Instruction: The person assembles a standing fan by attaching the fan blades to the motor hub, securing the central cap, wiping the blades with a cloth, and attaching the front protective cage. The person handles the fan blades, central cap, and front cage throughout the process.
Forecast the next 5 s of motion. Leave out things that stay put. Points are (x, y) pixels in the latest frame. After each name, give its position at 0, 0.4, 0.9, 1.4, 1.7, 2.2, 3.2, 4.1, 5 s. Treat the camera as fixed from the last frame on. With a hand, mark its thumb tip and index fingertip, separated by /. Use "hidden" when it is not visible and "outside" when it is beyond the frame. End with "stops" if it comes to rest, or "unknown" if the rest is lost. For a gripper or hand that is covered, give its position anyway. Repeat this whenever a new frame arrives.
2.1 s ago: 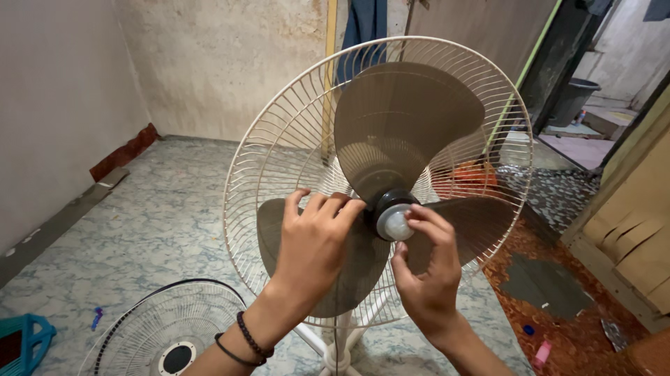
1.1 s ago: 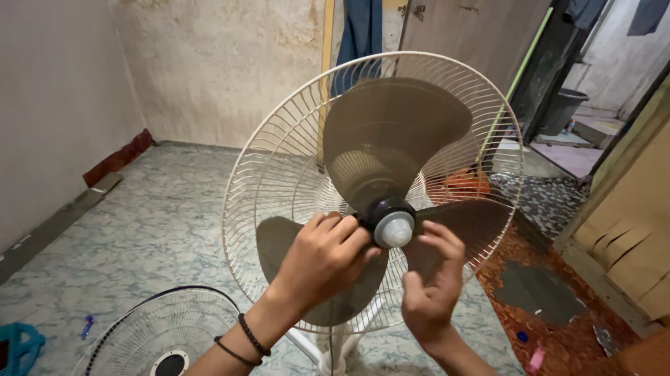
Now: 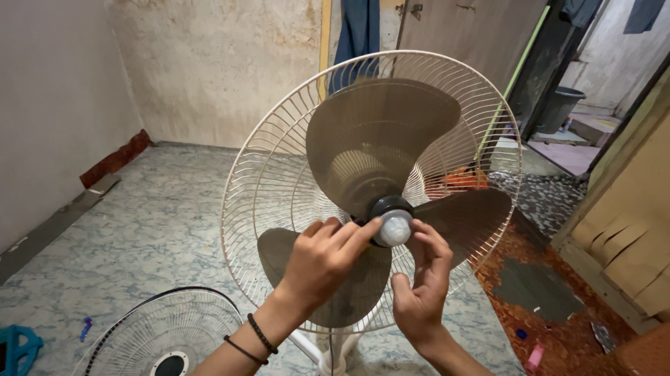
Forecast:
right hand: (402, 276)/(417, 234) (397, 269)/(416, 231) (386, 250)/(412, 222) (382, 246)/(414, 225) (386, 250)/(404, 221) (384, 248)/(402, 222) (388, 248)/(406, 224) (380, 257)/(416, 224) (380, 256)/(408, 219)

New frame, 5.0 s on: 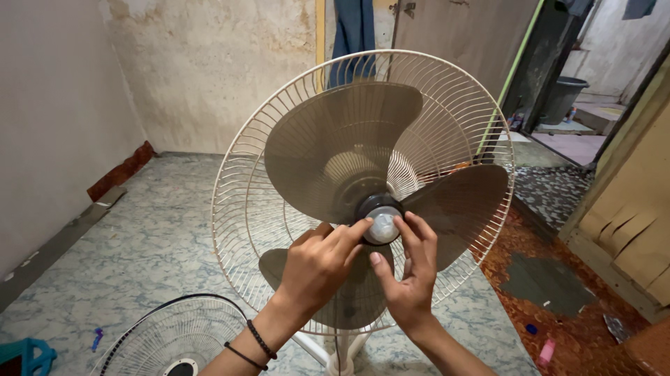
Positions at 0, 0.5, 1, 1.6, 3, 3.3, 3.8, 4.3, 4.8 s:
left hand: (361, 247)/(367, 218) (365, 249)/(365, 228) (363, 250)/(367, 225) (359, 245)/(359, 218) (348, 232)/(341, 222) (346, 233)/(338, 226) stops
right hand: (374, 256)/(401, 218) (370, 248)/(400, 222) (375, 243)/(403, 219) (375, 245)/(395, 217) (376, 238)/(391, 217) (372, 242)/(390, 218) (375, 243)/(383, 223) (370, 246)/(389, 220) (375, 243)/(388, 221)

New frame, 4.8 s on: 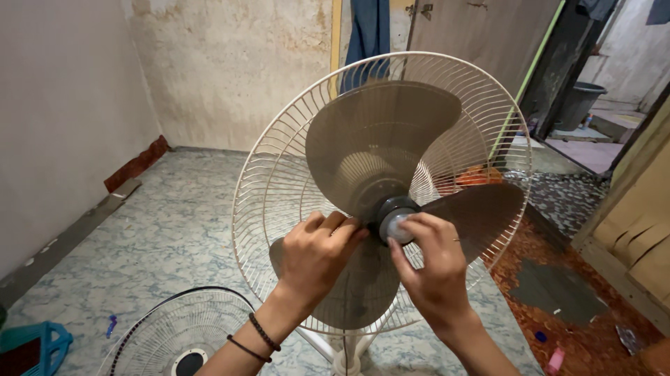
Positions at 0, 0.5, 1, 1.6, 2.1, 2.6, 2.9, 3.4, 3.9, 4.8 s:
left hand: (363, 234)/(355, 226) (363, 235)/(358, 224) (363, 234)/(358, 227) (362, 236)/(357, 228) (365, 234)/(356, 229) (366, 235)/(356, 232) (367, 237)/(357, 232) (366, 237)/(358, 230) (366, 236)/(357, 231) (339, 224)/(339, 212)
right hand: (390, 243)/(405, 222) (390, 226)/(417, 250) (386, 231)/(414, 240) (393, 246)/(415, 229) (415, 209)/(401, 261) (407, 213)/(405, 247) (399, 217)/(408, 252) (399, 240)/(423, 246) (395, 239)/(431, 241) (443, 239)/(478, 188)

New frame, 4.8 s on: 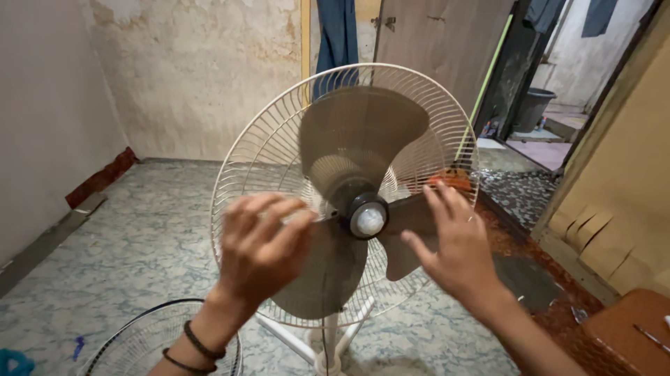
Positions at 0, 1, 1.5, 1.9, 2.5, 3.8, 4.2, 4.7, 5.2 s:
black cloth: hidden hidden outside outside outside outside outside (391, 338) (422, 288)
left hand: (311, 222)/(310, 211) (296, 224)/(282, 190) (283, 243)/(284, 232) (291, 278)/(307, 265) outside outside outside (347, 351)/(342, 332) (331, 321)/(339, 313)
right hand: (406, 234)/(433, 186) (351, 292)/(353, 268) (352, 296)/(355, 270) (354, 337)/(353, 317) (344, 371)/(352, 375) outside outside/(357, 366) (401, 332)/(406, 325) (441, 301)/(441, 277)

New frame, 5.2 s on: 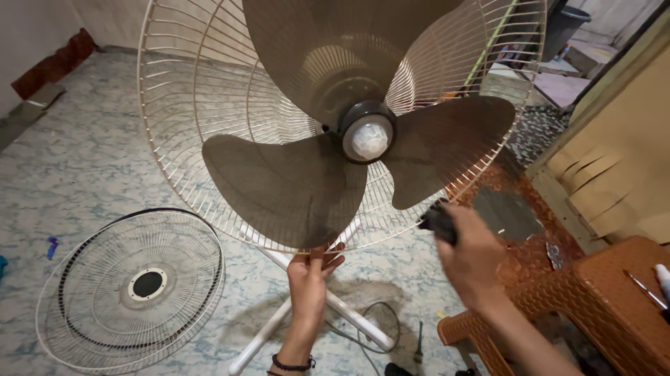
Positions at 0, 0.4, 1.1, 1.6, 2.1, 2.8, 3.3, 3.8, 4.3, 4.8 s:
black cloth: (439, 222) (397, 229) (387, 220) (394, 233) (400, 225) (404, 262) (393, 250) (334, 231) (338, 259) (383, 236)
right hand: (440, 231)/(446, 206) (396, 254)/(388, 224) (400, 248)/(386, 226) (412, 261)/(393, 234) (411, 256)/(400, 227) (408, 268)/(399, 257) (412, 259)/(400, 236) (360, 244)/(350, 222) (352, 279)/(338, 248) (392, 245)/(383, 224)

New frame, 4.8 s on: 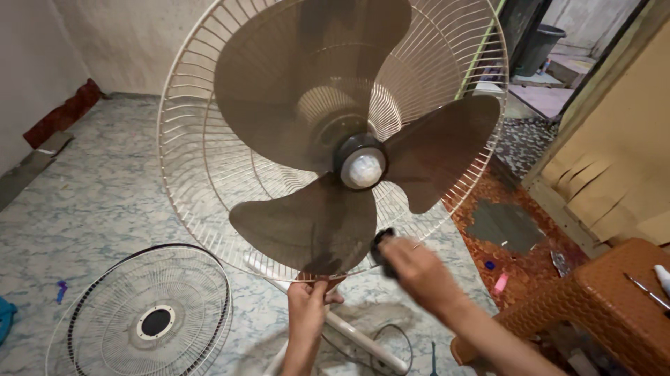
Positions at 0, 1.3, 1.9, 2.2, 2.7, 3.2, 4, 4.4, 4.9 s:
black cloth: (383, 251) (413, 261) (431, 256) (436, 261) (432, 233) (353, 299) (389, 232) (311, 261) (338, 259)
white standing fan with rear cage: (336, 137) (332, 139) (336, 136) (339, 139) (340, 141) (339, 138) (348, 139) (343, 133) (358, 132)
left hand: (324, 274)/(331, 267) (326, 276)/(333, 268) (330, 275)/(340, 266) (331, 274)/(342, 269) (333, 276)/(345, 266) (333, 277)/(345, 272) (270, 263)/(273, 240) (268, 264)/(273, 241) (231, 249)/(239, 217)
right hand: (394, 263)/(385, 243) (412, 270)/(407, 247) (425, 253)/(436, 230) (448, 242)/(448, 238) (433, 264)/(423, 224) (365, 309)/(350, 278) (387, 268)/(376, 240) (314, 300)/(298, 274) (328, 283)/(341, 243)

